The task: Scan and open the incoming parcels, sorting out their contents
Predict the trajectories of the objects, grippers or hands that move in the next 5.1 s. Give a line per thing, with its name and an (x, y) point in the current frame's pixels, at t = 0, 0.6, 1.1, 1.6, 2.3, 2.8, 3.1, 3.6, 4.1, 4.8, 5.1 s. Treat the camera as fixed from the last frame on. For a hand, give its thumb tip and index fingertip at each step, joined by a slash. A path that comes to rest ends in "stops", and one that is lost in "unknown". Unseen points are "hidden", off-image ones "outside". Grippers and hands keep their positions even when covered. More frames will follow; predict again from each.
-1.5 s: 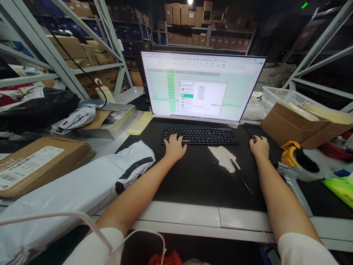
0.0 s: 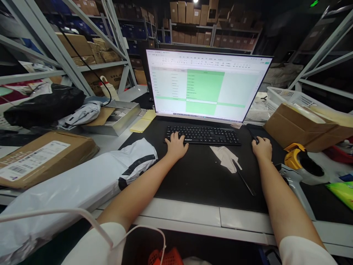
left hand: (187, 143)/(184, 137) (187, 143)/(183, 136) (184, 138)/(179, 134) (179, 137)/(176, 134) (186, 141)/(182, 137) (186, 139)/(182, 134) stops
right hand: (254, 140)/(257, 137) (252, 141)/(254, 137) (252, 141)/(254, 137) (253, 140)/(257, 136) (197, 138)/(195, 133) (198, 137)/(196, 135) (235, 133)/(234, 132) (251, 141)/(256, 136) (251, 141)/(254, 137) (259, 140)/(267, 137) (261, 141)/(267, 138)

